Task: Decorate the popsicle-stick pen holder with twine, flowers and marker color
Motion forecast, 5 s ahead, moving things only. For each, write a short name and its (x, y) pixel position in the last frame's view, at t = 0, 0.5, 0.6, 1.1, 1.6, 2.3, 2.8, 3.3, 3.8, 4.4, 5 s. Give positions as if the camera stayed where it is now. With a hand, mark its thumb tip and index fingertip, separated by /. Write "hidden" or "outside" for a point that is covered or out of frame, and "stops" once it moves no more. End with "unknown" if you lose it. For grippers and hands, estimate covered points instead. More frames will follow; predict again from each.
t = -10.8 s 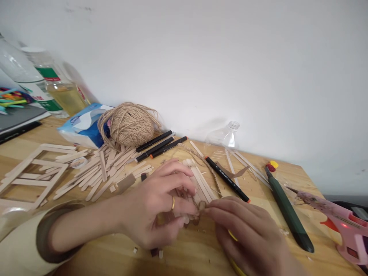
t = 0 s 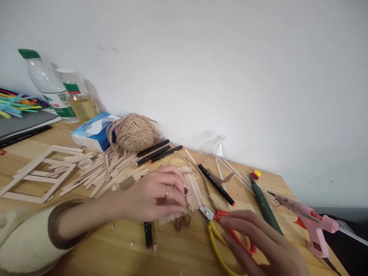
popsicle-stick pen holder: (185, 193) (184, 188) stops
left hand: (185, 208)/(187, 208) (185, 209)/(191, 211) (186, 209)/(191, 211) (184, 208)/(194, 209) (182, 207)/(193, 209) (181, 211)/(190, 211) (180, 210)/(190, 212) (177, 215)/(191, 217) (176, 216)/(192, 218) (177, 216)/(195, 218) (173, 214)/(192, 209)
right hand: (216, 226)/(212, 222) (199, 210)/(193, 207) (200, 209)/(193, 208) (200, 208)/(194, 208) (199, 209)/(194, 210) (203, 209)/(197, 211) (198, 212)/(194, 207) (196, 206)/(191, 206) (198, 204)/(193, 205) (201, 203)/(192, 208) (204, 204)/(198, 208)

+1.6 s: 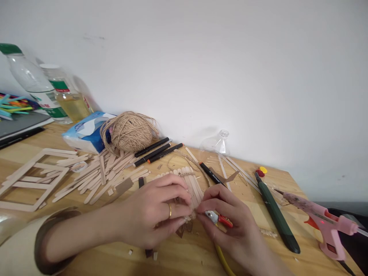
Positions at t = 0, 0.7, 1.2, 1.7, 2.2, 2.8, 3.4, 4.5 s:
left hand: (183, 215)/(195, 217) (181, 219)/(191, 220) (181, 219)/(192, 220) (177, 224)/(193, 227) (176, 226)/(195, 228) (177, 226)/(198, 228) (172, 224)/(194, 218) (174, 228)/(192, 227)

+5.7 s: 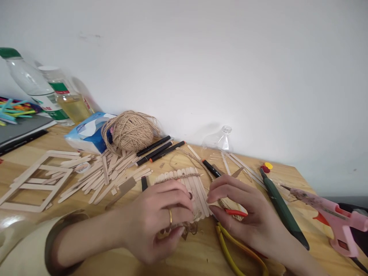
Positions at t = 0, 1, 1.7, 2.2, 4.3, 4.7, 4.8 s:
popsicle-stick pen holder: (187, 193) (190, 194) (182, 203) (184, 195) (167, 217) stops
left hand: (180, 226)/(197, 225) (180, 230)/(200, 222) (166, 169)/(180, 158) (171, 184)/(167, 185) outside unknown
right hand: (214, 205)/(210, 210) (228, 220)/(205, 220) (243, 195)/(234, 188) (258, 180)/(252, 193) unknown

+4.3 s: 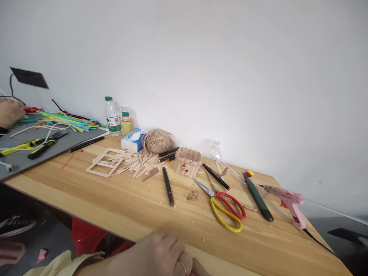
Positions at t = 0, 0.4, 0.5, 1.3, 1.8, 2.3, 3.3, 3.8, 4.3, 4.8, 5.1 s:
popsicle-stick pen holder: (187, 163) (187, 163) (187, 163) (185, 166) (190, 160) (192, 155) (194, 161) (191, 167) (195, 160) (196, 163) (195, 163)
left hand: (181, 253)/(174, 268) (185, 232)/(183, 241) (180, 189)/(184, 190) (185, 169)/(182, 166) (188, 170)/(182, 171) (187, 151)/(183, 153) (186, 164)/(192, 161) (185, 160)/(192, 167) (189, 169)/(190, 159) (195, 181)/(192, 156) (195, 182)/(191, 155)

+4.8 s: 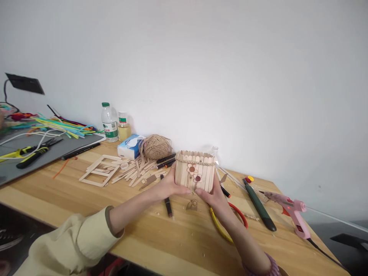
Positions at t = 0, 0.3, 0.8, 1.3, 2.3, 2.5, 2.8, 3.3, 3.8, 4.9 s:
popsicle-stick pen holder: (194, 171) (193, 172) (192, 172) (182, 165) (176, 157) (178, 159) (178, 157) (179, 160) (179, 163) (171, 153)
length of twine: hidden hidden hidden (201, 177) (201, 177) (201, 177) (201, 177) (198, 174) (191, 156) (190, 201)
left hand: (193, 191)/(190, 163) (194, 191)/(189, 162) (193, 191)/(187, 161) (184, 180)/(175, 156) (178, 169)/(176, 155) (179, 170)/(177, 157) (179, 169)/(177, 156) (181, 171)/(177, 157) (182, 172)/(177, 158) (173, 163)/(170, 153)
right hand: (195, 186)/(205, 162) (192, 185)/(202, 163) (191, 185)/(200, 164) (203, 179)/(204, 171) (210, 174)/(209, 172) (212, 183)/(210, 184) (215, 180)/(214, 179) (198, 172)/(199, 169) (209, 164)/(204, 160) (195, 178)/(196, 173)

